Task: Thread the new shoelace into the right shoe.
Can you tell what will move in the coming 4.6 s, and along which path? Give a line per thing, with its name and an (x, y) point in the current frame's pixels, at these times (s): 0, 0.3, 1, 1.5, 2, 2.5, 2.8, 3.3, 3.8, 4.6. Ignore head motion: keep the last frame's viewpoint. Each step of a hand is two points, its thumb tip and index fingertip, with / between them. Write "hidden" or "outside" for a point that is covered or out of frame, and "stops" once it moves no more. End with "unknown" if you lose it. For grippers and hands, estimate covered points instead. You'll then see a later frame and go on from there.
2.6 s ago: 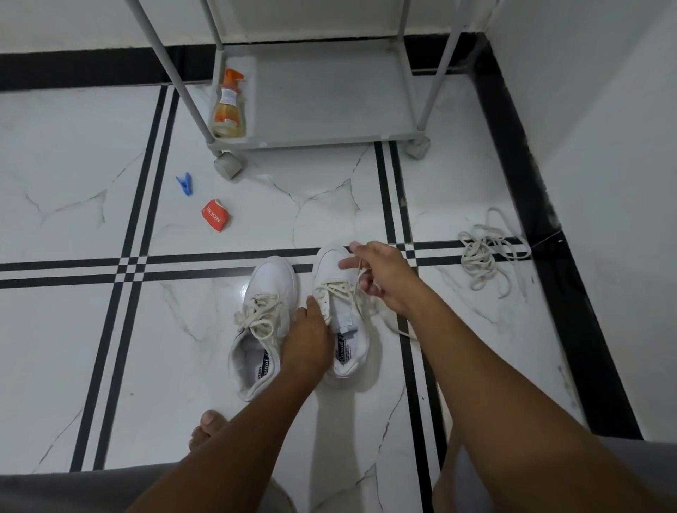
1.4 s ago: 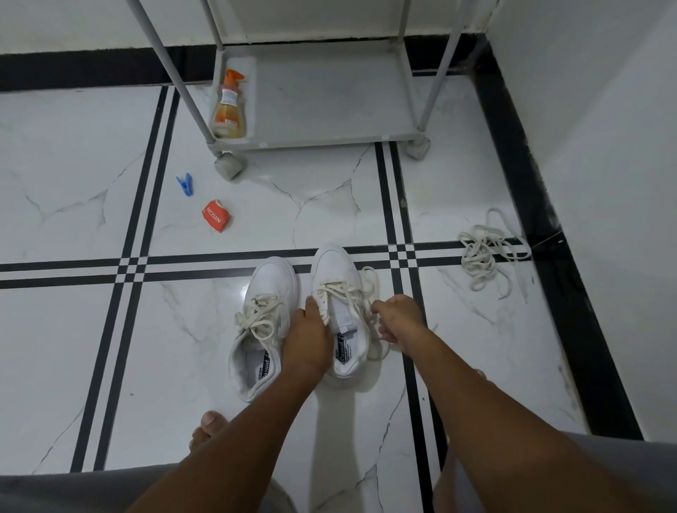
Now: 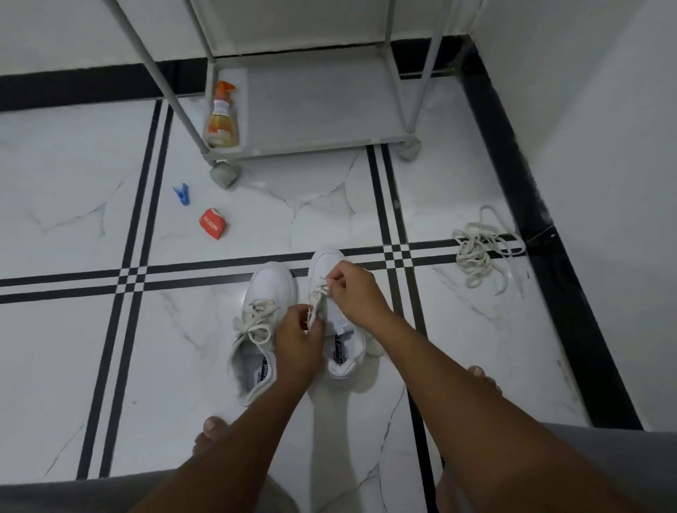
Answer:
off-white shoelace: (322, 292) (317, 299) (318, 303) (324, 297) (337, 297) (338, 294) (337, 293) (354, 300) (356, 301) (321, 306)
left hand: (317, 318)/(314, 312) (305, 310)/(315, 302) (312, 312)/(319, 301) (318, 306)/(324, 307) (309, 315)/(304, 323) (312, 290)/(301, 304) (310, 259)/(292, 284) (332, 299)/(318, 306) (340, 309)/(320, 314) (320, 313)/(327, 314)
right hand: (332, 278)/(329, 283) (324, 297)/(327, 308) (326, 299)/(331, 304) (333, 298)/(331, 297) (347, 308)/(371, 285) (346, 303)/(372, 292) (345, 303)/(369, 294) (383, 285)/(392, 300) (381, 331)/(380, 335) (329, 309)/(329, 310)

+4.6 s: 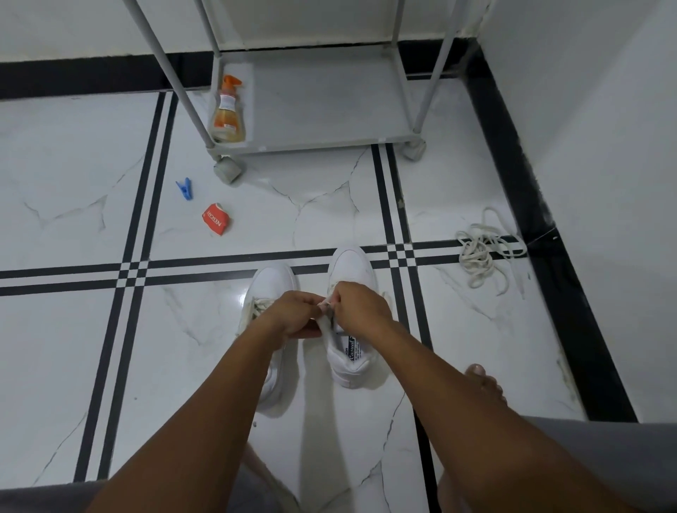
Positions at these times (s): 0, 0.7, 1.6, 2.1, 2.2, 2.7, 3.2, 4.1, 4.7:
off-white shoelace: (327, 304) (329, 305) (338, 286) (340, 286) (342, 283) (340, 285) (347, 297) stops
left hand: (326, 310)/(332, 312) (322, 306)/(332, 314) (287, 274)/(297, 277) (294, 252)/(304, 268) (274, 236)/(283, 246) (318, 267)/(315, 282) (320, 326)/(315, 313) (310, 291)/(309, 291) (328, 278)/(327, 280)
right hand: (335, 307)/(335, 308) (339, 301)/(339, 312) (349, 317)/(374, 290) (354, 319)/(376, 303) (354, 318)/(377, 305) (356, 317)/(378, 305) (383, 325)/(392, 299) (372, 313)/(380, 290) (364, 304)/(369, 307)

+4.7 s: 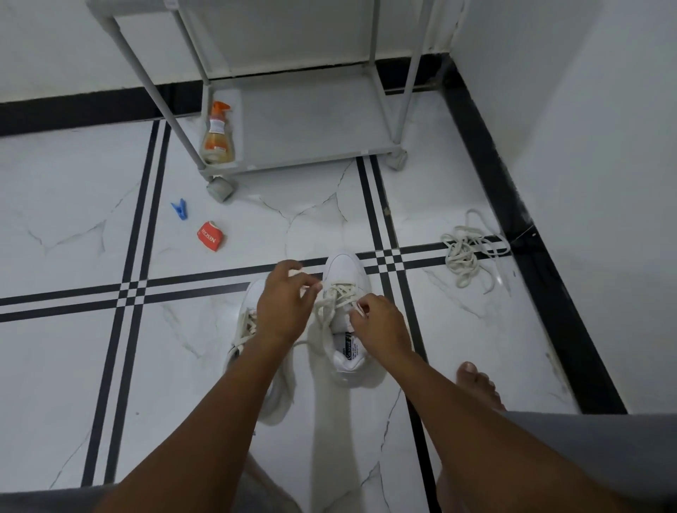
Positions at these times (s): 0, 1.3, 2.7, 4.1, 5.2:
left hand: (317, 285)/(316, 287) (348, 309)/(346, 312) (325, 330)/(317, 314) (324, 292)/(334, 294) (324, 271)/(325, 279)
right hand: (353, 308)/(359, 311) (362, 307)/(355, 305) (338, 298)/(353, 303) (333, 289)/(330, 278) (339, 257)/(334, 268)

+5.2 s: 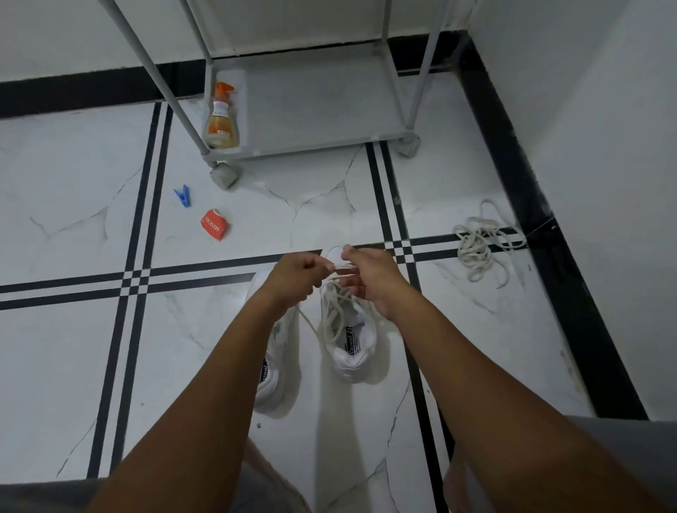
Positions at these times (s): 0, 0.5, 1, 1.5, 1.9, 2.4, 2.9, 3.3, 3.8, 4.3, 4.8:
off-white shoelace: (334, 296) (335, 297) (337, 299) (346, 290) (348, 288) (348, 288) (344, 287) (345, 288) stops
left hand: (332, 264)/(332, 273) (325, 272)/(326, 285) (325, 284)/(327, 294) (356, 307)/(356, 309) (356, 299)/(358, 304) (358, 302)/(358, 305) (356, 300)/(358, 300) (353, 305)/(355, 309) (353, 309)/(356, 313) (355, 308)/(354, 306) (350, 313)/(344, 314)
right hand: (348, 249)/(341, 261) (343, 268)/(346, 260) (354, 313)/(365, 303) (368, 302)/(368, 299) (369, 303)/(368, 298) (367, 304)/(366, 300) (375, 301)/(368, 299) (368, 305)/(365, 302) (367, 306)/(367, 302) (366, 309)/(364, 304) (371, 301)/(369, 301)

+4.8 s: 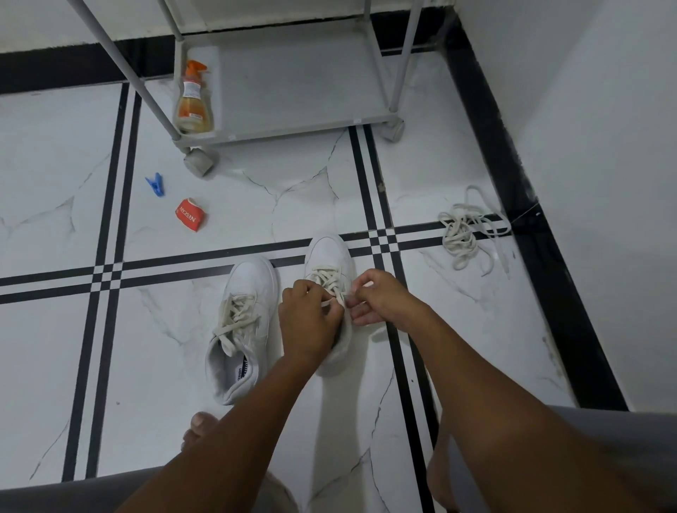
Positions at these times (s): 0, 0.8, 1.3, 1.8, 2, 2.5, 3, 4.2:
left hand: (332, 305)/(326, 306) (328, 308)/(331, 312) (338, 295)/(338, 296) (335, 297)/(333, 297) (334, 298)/(333, 298) (336, 304)/(338, 304) (316, 312)/(272, 289) (298, 319)/(279, 293)
right hand: (353, 292)/(351, 292) (332, 320)/(338, 303) (349, 303)/(344, 294) (346, 303)/(344, 293) (345, 302)/(344, 294) (350, 302)/(346, 298) (385, 240)/(387, 240) (346, 277)/(357, 289)

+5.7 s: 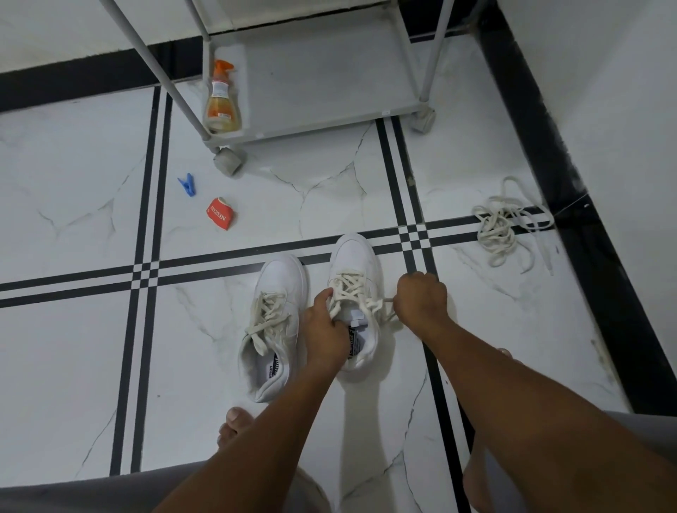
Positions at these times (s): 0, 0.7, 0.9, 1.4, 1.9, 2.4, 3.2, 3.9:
off-white shoelace: (355, 294) (333, 296) (336, 291) (335, 295) (334, 296) (349, 285) stops
left hand: (334, 324)/(333, 292) (337, 298)/(333, 301) (331, 300)/(333, 308) (331, 305)/(335, 304) (324, 304)/(334, 304) (315, 283)/(320, 292) (341, 279)/(344, 300) (314, 268)/(327, 268)
right hand: (405, 300)/(408, 293) (344, 279)/(336, 272) (348, 293)/(339, 293) (342, 294)/(341, 296) (348, 290)/(339, 289) (369, 311)/(370, 262) (372, 310)/(381, 267) (377, 267)/(398, 284)

